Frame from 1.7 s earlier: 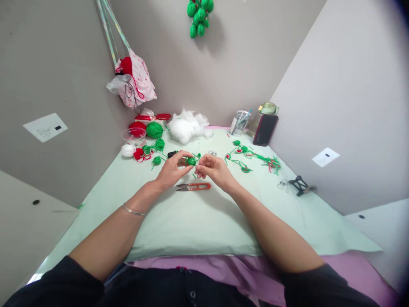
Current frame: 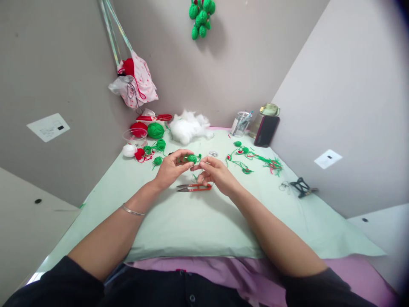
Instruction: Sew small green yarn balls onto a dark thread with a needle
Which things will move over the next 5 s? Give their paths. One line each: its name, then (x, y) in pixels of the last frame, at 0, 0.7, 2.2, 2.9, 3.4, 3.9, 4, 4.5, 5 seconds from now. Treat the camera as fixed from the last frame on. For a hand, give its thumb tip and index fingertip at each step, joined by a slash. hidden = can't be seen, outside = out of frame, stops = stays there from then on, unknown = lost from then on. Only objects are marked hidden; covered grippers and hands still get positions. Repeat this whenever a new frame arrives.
needle with dark thread: (197, 164) (199, 163) (199, 167) (289, 121) (211, 155) (203, 163) stops
left hand: (194, 164)/(193, 155) (198, 169)/(197, 159) (197, 166)/(193, 160) (192, 167)/(191, 160) (194, 166)/(195, 157) (195, 167)/(195, 158) (195, 166)/(195, 158) (196, 168)/(195, 159) (196, 170)/(199, 161)
right hand: (198, 162)/(201, 166) (201, 164)/(201, 168) (199, 166)/(202, 165) (289, 125)/(288, 128) (215, 156)/(213, 157) (207, 163)/(204, 165) stops

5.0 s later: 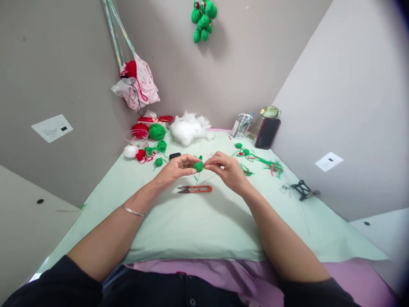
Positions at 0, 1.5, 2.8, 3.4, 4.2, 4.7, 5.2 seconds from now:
needle with dark thread: (203, 165) (305, 124) (205, 165) (204, 165) (198, 161) (289, 132) (205, 161)
right hand: (206, 165)/(204, 167) (304, 126)/(298, 131) (207, 165)/(205, 167) (203, 164)/(208, 166) (202, 163)/(200, 164) (288, 130)/(287, 135) (209, 163)/(206, 165)

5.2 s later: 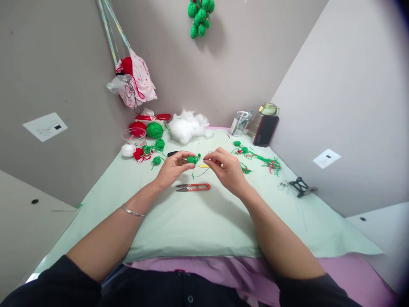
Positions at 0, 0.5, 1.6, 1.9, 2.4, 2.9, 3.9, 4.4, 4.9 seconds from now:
small green yarn ball: (192, 160) (186, 160) (185, 157) (188, 160) (184, 158) (165, 161) stops
needle with dark thread: (203, 159) (196, 176) (204, 165) stops
orange thread snips: (194, 187) (194, 187) (198, 163) (198, 162) (214, 156) (189, 184) stops
white paper tissue: hidden hidden hidden hidden hidden hidden (162, 97) (165, 109) (168, 117)
left hand: (196, 166)/(196, 157) (192, 163)/(190, 160) (192, 159)/(185, 154) (195, 163)/(187, 157) (189, 163)/(185, 158) (159, 129)/(160, 126) unknown
right hand: (206, 161)/(204, 163) (198, 183)/(196, 180) (199, 160)/(197, 170) (198, 160)/(197, 169) (211, 153)/(206, 163) (194, 189)/(188, 185) (192, 190)/(190, 190) (194, 191)/(195, 191) (196, 188)/(196, 191)

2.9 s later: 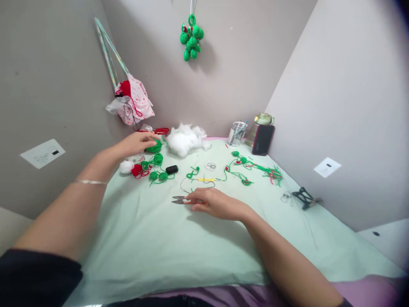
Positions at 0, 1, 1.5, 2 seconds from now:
white paper tissue: hidden (158, 116) (163, 125) (165, 132)
right hand: (192, 208)/(186, 203) (190, 209)/(189, 208) (193, 209)/(194, 209) (195, 205)/(195, 209)

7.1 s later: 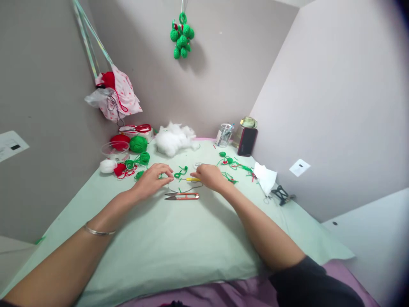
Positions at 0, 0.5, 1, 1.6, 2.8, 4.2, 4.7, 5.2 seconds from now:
needle with dark thread: (191, 175) (186, 170) (224, 161) (179, 178) (174, 178) (179, 180) (187, 174) (181, 180)
left hand: (174, 178)/(172, 181) (178, 175)/(179, 168) (176, 180)/(178, 184) (179, 178)/(181, 186) (170, 171)/(172, 172) (176, 180)/(168, 181) (177, 179)/(175, 185) (179, 184)/(180, 186)
right hand: (194, 174)/(199, 177) (187, 168)/(186, 170) (230, 149)/(235, 152) (185, 172)/(181, 177) (176, 183)/(175, 190) (182, 181)/(181, 189) (189, 172)/(188, 179) (181, 182)/(181, 189)

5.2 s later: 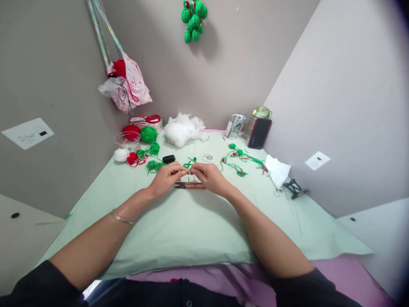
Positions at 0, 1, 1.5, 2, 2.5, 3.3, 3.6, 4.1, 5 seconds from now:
small green yarn ball: (240, 153) (240, 153) (240, 153) (240, 153) (240, 153) (240, 153) (240, 153) (233, 139) (178, 160)
needle with dark thread: (190, 171) (192, 166) (184, 171) (188, 171) (189, 169) (252, 140) (256, 137) (237, 144) (192, 165)
left hand: (189, 173)/(190, 175) (184, 167)/(180, 165) (182, 163)/(183, 165) (187, 173)/(183, 175) (182, 163)/(175, 163) (172, 157)/(166, 157) (194, 187)/(199, 181) (194, 170)/(195, 169) (174, 154)/(179, 157)
right hand: (191, 171)/(190, 177) (196, 164)/(195, 172) (188, 174)/(186, 180) (191, 170)/(192, 178) (191, 169)/(191, 177) (256, 135)/(252, 139) (250, 140)/(250, 144) (233, 140)/(231, 147) (195, 164)/(196, 169)

